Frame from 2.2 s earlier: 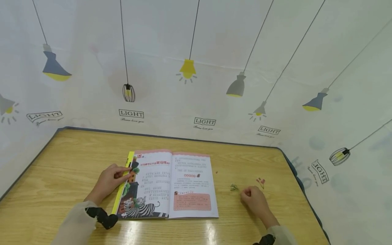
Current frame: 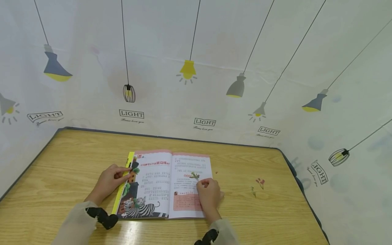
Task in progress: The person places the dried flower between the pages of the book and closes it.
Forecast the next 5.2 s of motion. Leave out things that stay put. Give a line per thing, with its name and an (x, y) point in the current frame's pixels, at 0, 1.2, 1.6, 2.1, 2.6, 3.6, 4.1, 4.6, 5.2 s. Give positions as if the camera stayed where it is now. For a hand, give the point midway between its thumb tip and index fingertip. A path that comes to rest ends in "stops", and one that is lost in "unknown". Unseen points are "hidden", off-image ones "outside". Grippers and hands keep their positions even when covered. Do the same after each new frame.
right hand: (200, 180) (211, 180) (212, 179) (212, 176) (212, 177) (214, 183) (214, 187) (213, 186) (205, 181)

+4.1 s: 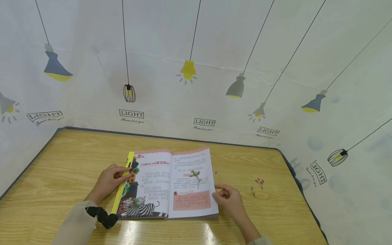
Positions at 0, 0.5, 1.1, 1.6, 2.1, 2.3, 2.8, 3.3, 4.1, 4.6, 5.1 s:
left hand: (135, 169) (135, 170) (135, 170) (135, 169) (135, 170) (135, 170) (135, 169) (131, 162) (136, 161) (137, 170) (138, 172)
right hand: (213, 187) (213, 186) (205, 181) (192, 177) (173, 177) (166, 177) (154, 178) (143, 181) (135, 187) (134, 189) (133, 191)

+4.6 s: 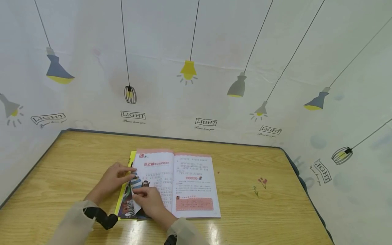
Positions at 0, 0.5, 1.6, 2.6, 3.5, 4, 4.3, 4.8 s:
right hand: (136, 190) (135, 191) (149, 187) (206, 179) (253, 182) (258, 187) stops

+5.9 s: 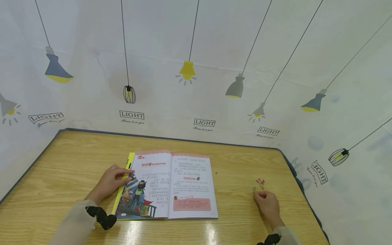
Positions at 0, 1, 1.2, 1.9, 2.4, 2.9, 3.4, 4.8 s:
small pale dried flower: (254, 189) (241, 182) (234, 182) (211, 180) (199, 179) (196, 179) stops
right hand: (254, 192) (240, 184) (234, 183) (212, 182) (201, 181) (198, 182) (197, 182) (212, 180)

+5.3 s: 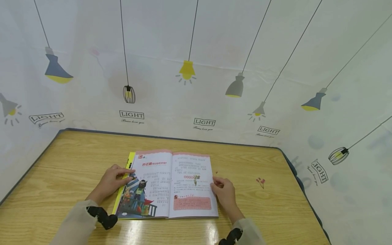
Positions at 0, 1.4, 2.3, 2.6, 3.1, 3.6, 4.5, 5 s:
right hand: (212, 178) (212, 177) (213, 181) (213, 181) (214, 177) (211, 174) (204, 169) (199, 168)

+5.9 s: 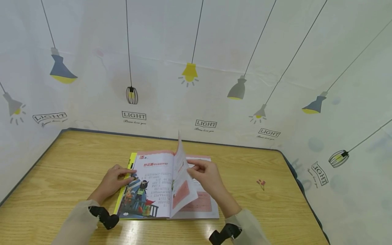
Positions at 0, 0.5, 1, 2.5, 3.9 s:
left hand: (139, 172) (139, 172) (139, 172) (141, 158) (142, 169)
right hand: (188, 164) (178, 162) (166, 162) (138, 175) (161, 176)

